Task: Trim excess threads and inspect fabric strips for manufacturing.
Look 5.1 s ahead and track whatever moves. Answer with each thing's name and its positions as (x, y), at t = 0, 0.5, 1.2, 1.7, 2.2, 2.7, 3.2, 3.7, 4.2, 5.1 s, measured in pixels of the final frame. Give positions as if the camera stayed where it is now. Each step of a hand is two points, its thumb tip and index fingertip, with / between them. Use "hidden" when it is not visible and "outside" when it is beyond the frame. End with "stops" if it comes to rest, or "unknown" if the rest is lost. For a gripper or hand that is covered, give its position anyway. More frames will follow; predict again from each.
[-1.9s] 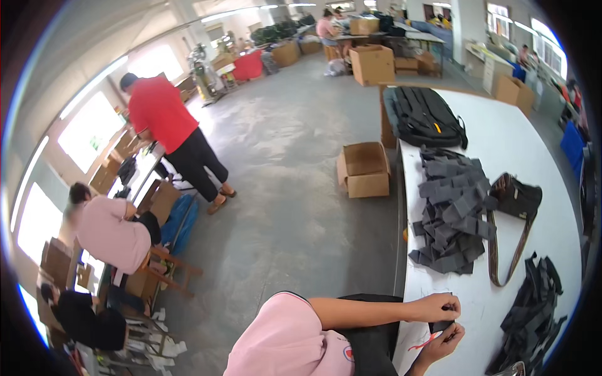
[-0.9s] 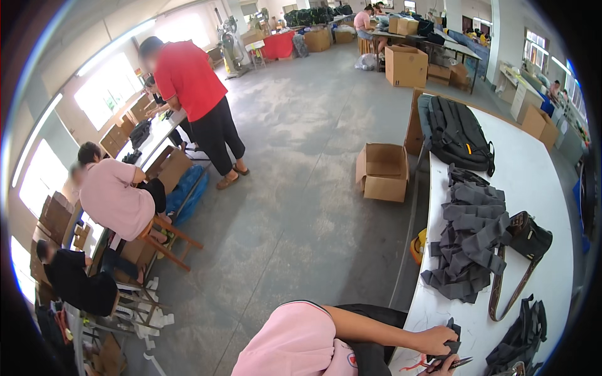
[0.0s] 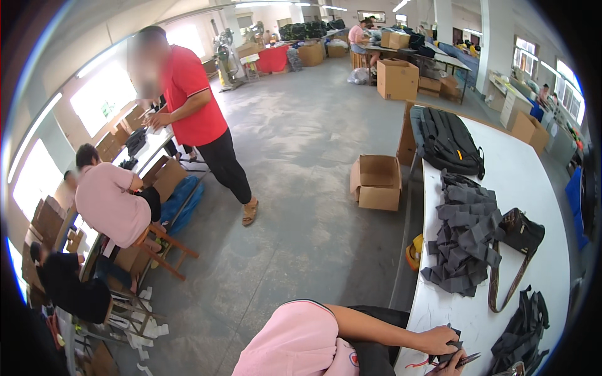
thread snips with orange cord: (461, 362) outside (432, 375) outside outside (429, 372) (429, 371) (418, 373) outside (425, 375)
dark gray fabric strip: (451, 348) (445, 347) (437, 355) (436, 357) (434, 358) (433, 356) stops
left hand: (452, 351)/(447, 345) (446, 350)/(443, 348) (435, 357)/(430, 354) (434, 360)/(430, 357) (432, 359)/(429, 357) (427, 362)/(425, 357) (425, 363)/(424, 358) (431, 356)/(423, 356) (433, 352)/(427, 355) (438, 350)/(434, 353)
right hand: (458, 350)/(458, 349) (452, 367)/(457, 364) (430, 373)/(441, 374) (428, 375)/(439, 375) outside (425, 374)/(438, 372) (424, 372)/(437, 371) (417, 372)/(434, 369) (428, 372)/(430, 373) (423, 374)/(430, 375)

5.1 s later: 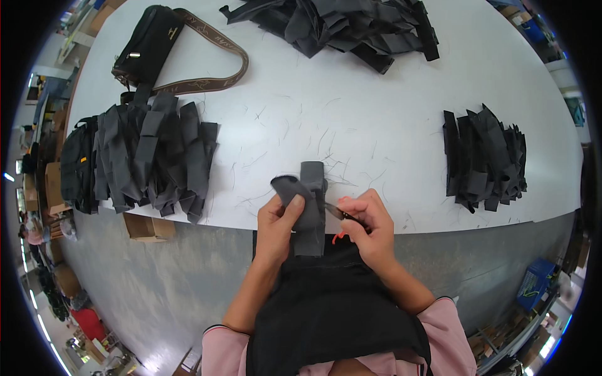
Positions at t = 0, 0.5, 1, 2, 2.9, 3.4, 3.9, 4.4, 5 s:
thread snips with orange cord: (344, 216) (339, 224) (346, 227) (342, 229) (344, 232) (370, 242) (480, 173) (509, 153) (369, 171)
dark gray fabric strip: (309, 206) (310, 210) (316, 210) (320, 212) (325, 216) (325, 229) (178, 167) hidden hidden
dark gray fabric strip: hidden hidden hidden hidden hidden hidden (469, 153) (507, 129) (348, 149)
left hand: (297, 195)/(305, 191) (311, 191)/(316, 194) (317, 191)/(315, 198) (322, 191)/(325, 191) (328, 196)/(331, 198) (304, 207)/(315, 210) (132, 167)/(163, 170) (127, 145)/(122, 120) (360, 176)/(358, 137)
right hand: (341, 219)/(343, 206) (341, 230)/(343, 216) (348, 232)/(350, 218) (349, 234)/(347, 224) (343, 239)/(346, 227) (361, 248)/(369, 229) (479, 178)/(485, 166) (498, 159)/(516, 147) (346, 191)/(355, 159)

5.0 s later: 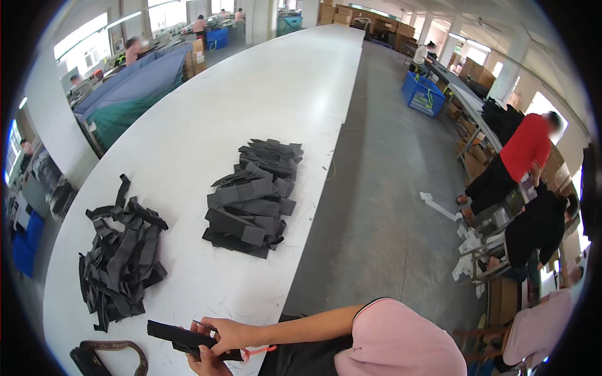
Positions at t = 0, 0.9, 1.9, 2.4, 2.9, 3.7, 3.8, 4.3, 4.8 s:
thread snips with orange cord: (209, 331) (261, 309) (249, 342) (243, 360) (239, 361) (240, 367) (248, 372) (248, 369) (248, 366)
dark gray fabric strip: (188, 339) (250, 326) (250, 351) (244, 370) (248, 369) outside stops
left hand: (201, 343)/(187, 327) (248, 335)/(246, 326) (223, 341)/(239, 348) (215, 364)/(237, 363) (220, 362)/(240, 365) (226, 361)/(247, 367) stops
right hand: (211, 352)/(201, 334) (268, 317)/(255, 306) (254, 335)/(245, 325) (248, 360)/(231, 355) (252, 359)/(235, 358) (252, 362)/(242, 368) (255, 367)/(244, 370) (254, 363)/(241, 367) (255, 362)/(243, 365)

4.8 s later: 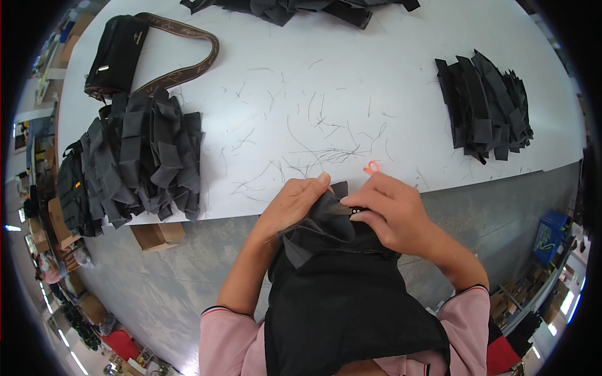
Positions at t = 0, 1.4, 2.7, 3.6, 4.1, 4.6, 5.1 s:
thread snips with orange cord: (350, 211) (358, 204) (354, 201) (369, 192) (369, 202) (369, 198) (352, 187)
dark gray fabric strip: (319, 226) (322, 163) (319, 164) (329, 168) (329, 171) (328, 170) (297, 161)
left hand: (326, 174)/(331, 203) (338, 196)/(324, 177) (336, 201)/(323, 171) (341, 205)/(323, 161) (339, 207)/(318, 159) (339, 206)/(318, 160) (294, 161)/(314, 150)
right hand: (359, 216)/(349, 205) (366, 214)/(365, 195) (366, 211)/(360, 193) (365, 201)/(363, 187) (368, 209)/(371, 199) (370, 208)/(372, 198) (340, 193)/(344, 173)

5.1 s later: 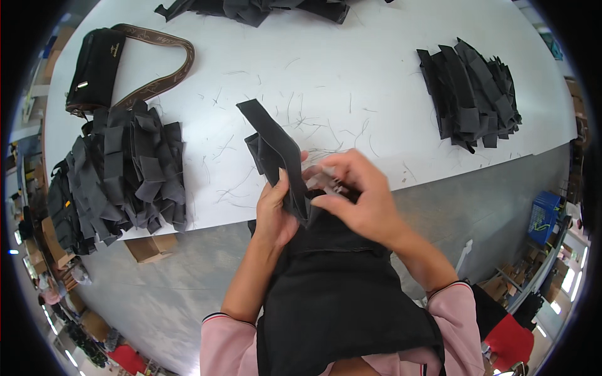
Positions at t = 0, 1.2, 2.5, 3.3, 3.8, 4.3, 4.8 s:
thread snips with orange cord: (337, 188) (312, 227) (314, 228) (306, 199) (333, 212) (332, 194) (320, 202)
dark gray fabric strip: (279, 164) (279, 168) (283, 169) (283, 156) (281, 155) (290, 162) (291, 173)
left hand: (277, 165)/(297, 152) (250, 159)/(294, 135) (253, 160)/(298, 136) (262, 169)/(300, 153) (259, 164)/(286, 154) (267, 167)/(295, 164) (295, 176)/(313, 162)
right hand: (325, 195)/(328, 175) (314, 232)/(315, 218) (319, 231)/(319, 219) (318, 202)/(312, 189) (331, 218)/(335, 205) (338, 199)/(341, 188) (318, 206)/(321, 195)

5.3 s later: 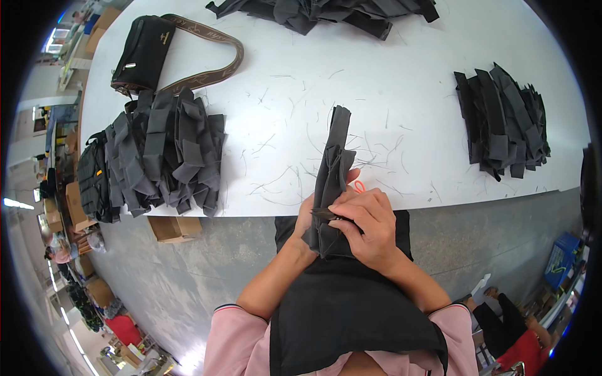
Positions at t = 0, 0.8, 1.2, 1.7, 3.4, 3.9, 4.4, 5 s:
thread snips with orange cord: (333, 216) (354, 219) (366, 195) (365, 195) (377, 180) (387, 180) (409, 166) (402, 185)
dark gray fabric strip: (331, 177) (327, 191) (328, 193) (327, 200) (340, 210) (351, 216) (349, 213) (352, 217)
left hand: (333, 182)/(356, 172) (317, 184)/(344, 175) (317, 184)/(339, 186) (318, 185)/(338, 193) (343, 203)/(353, 192) (346, 193)/(368, 180) (346, 188)/(363, 174) (352, 190)/(369, 179)
right hand: (337, 219)/(338, 209) (332, 224)/(332, 213) (368, 199)/(370, 182) (367, 200)/(369, 187) (369, 192)/(371, 178) (376, 180)/(371, 163) (396, 169)/(401, 157) (401, 188)/(405, 173)

